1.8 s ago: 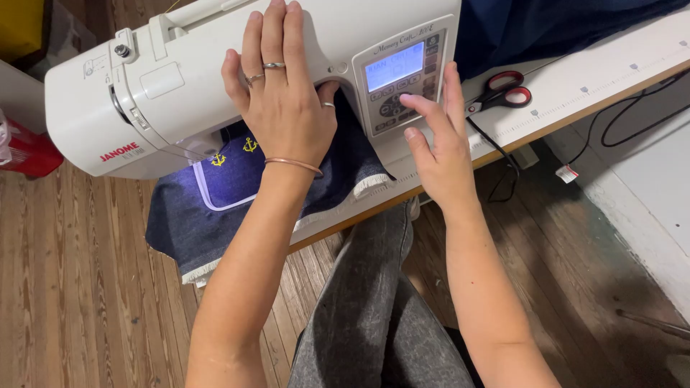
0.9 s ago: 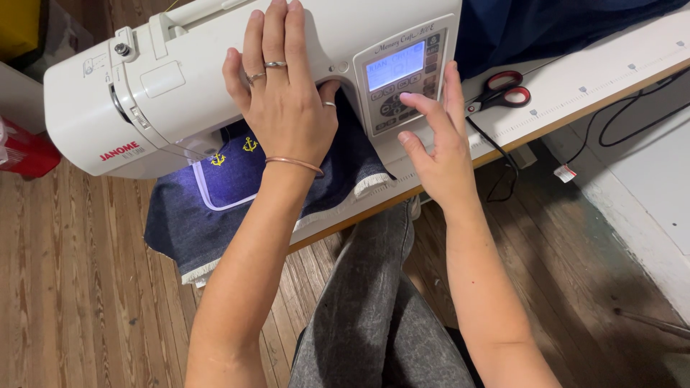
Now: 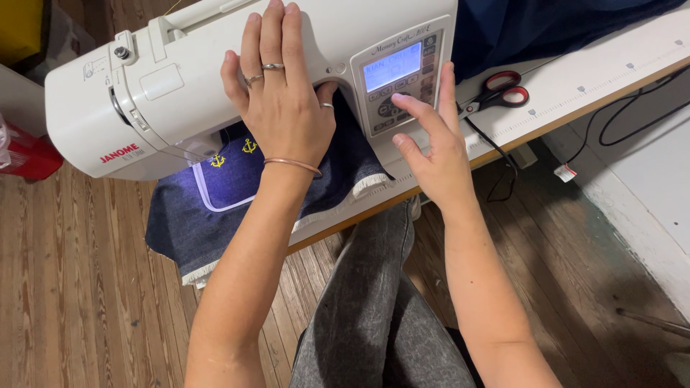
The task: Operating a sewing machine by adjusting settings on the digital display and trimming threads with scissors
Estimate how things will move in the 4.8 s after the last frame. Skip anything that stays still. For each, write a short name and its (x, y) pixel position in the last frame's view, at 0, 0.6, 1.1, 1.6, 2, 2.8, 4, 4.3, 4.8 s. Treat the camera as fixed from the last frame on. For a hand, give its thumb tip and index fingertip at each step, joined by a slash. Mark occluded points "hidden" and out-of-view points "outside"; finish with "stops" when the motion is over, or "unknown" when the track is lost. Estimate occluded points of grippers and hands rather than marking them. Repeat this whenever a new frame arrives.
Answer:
right hand: (400, 138)/(392, 100) (401, 139)/(403, 86) (399, 137)/(402, 84) (404, 131)/(416, 79) (401, 132)/(415, 77) (414, 124)/(435, 75) (400, 131)/(403, 85) (402, 131)/(408, 87) (406, 147)/(412, 102)

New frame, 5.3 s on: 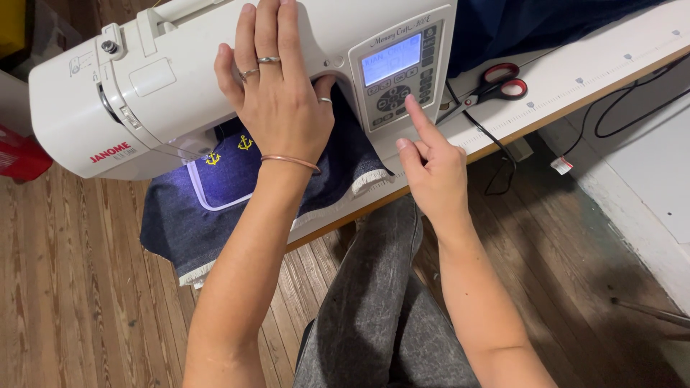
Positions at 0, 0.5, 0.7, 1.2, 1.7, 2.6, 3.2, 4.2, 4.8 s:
left hand: (328, 77)/(285, 3) (326, 78)/(285, 4) (323, 77)/(284, 4) (321, 77)/(282, 3) (321, 74)/(284, 2) (323, 77)/(285, 4) (324, 77)/(284, 4) (321, 76)/(285, 3) (375, 174)/(359, 133)
right hand: (404, 143)/(409, 98) (404, 140)/(408, 92) (399, 131)/(406, 81) (400, 133)/(406, 86) (425, 141)/(445, 89) (413, 139)/(430, 84) (415, 152)/(429, 101) (410, 157)/(422, 108) (416, 145)/(427, 97)

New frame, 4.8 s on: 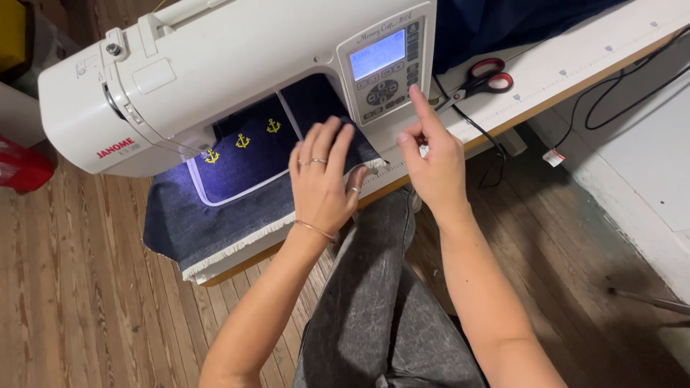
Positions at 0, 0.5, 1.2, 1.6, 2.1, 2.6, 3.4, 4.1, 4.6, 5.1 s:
left hand: (367, 165)/(350, 126) (368, 175)/(341, 128) (367, 183)/(340, 130) (366, 188)/(340, 129) (417, 250)/(410, 252) (420, 250)/(410, 253) (339, 236)/(334, 229) (360, 239)/(360, 242) (376, 237)/(368, 243) (392, 244)/(388, 246)
right hand: (405, 136)/(413, 89) (398, 123)/(392, 75) (397, 121)/(391, 74) (389, 134)/(379, 131) (408, 124)/(395, 120) (401, 125)/(389, 121) (362, 200)/(351, 199) (312, 243)/(303, 246) (342, 223)/(335, 221) (401, 106)/(424, 64)

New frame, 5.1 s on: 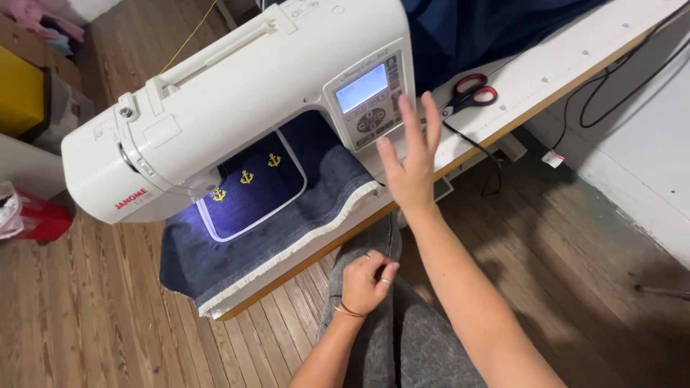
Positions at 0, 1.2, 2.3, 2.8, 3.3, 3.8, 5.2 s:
left hand: (394, 264)/(391, 267) (273, 211)/(221, 185) (53, 221)/(88, 182) (86, 132)/(104, 137) (175, 271)/(190, 274) (392, 292)/(381, 258) (399, 294)/(390, 258)
right hand: (384, 135)/(400, 96) (408, 162)/(419, 124) (436, 175)/(430, 165) (477, 179)/(471, 171) (452, 193)/(444, 178) (401, 165)/(400, 125) (411, 152)/(408, 109)

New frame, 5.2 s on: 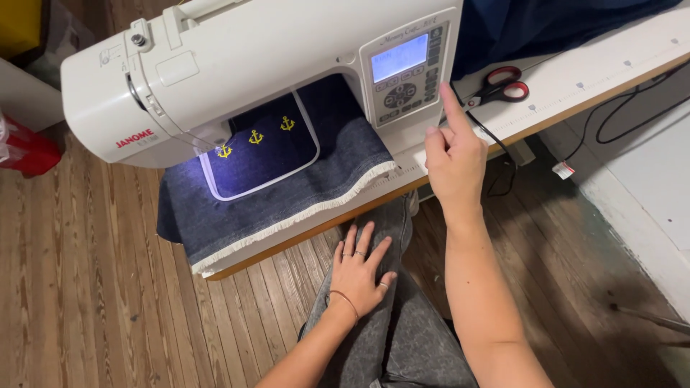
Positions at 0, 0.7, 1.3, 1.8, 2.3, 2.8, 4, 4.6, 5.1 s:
right hand: (435, 134)/(441, 87) (429, 153)/(436, 109) (427, 154)/(431, 111) (410, 151)/(405, 113) (408, 146)/(405, 106) (405, 147)/(402, 105) (407, 149)/(402, 107) (402, 148)/(399, 106) (408, 153)/(403, 109)

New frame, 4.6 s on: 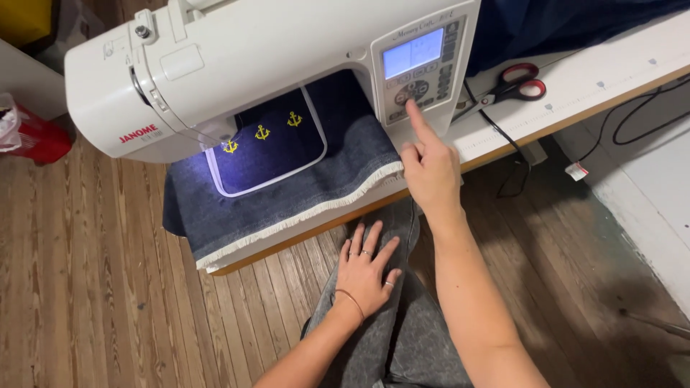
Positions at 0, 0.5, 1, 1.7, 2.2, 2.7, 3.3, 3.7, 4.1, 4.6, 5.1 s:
right hand: (412, 145)/(411, 100) (418, 149)/(414, 104) (416, 145)/(413, 102) (415, 146)/(411, 102) (428, 146)/(427, 101) (425, 140)/(427, 91) (425, 140)/(424, 92) (423, 139)/(421, 92) (425, 144)/(423, 99) (425, 141)/(424, 95) (422, 142)/(423, 93)

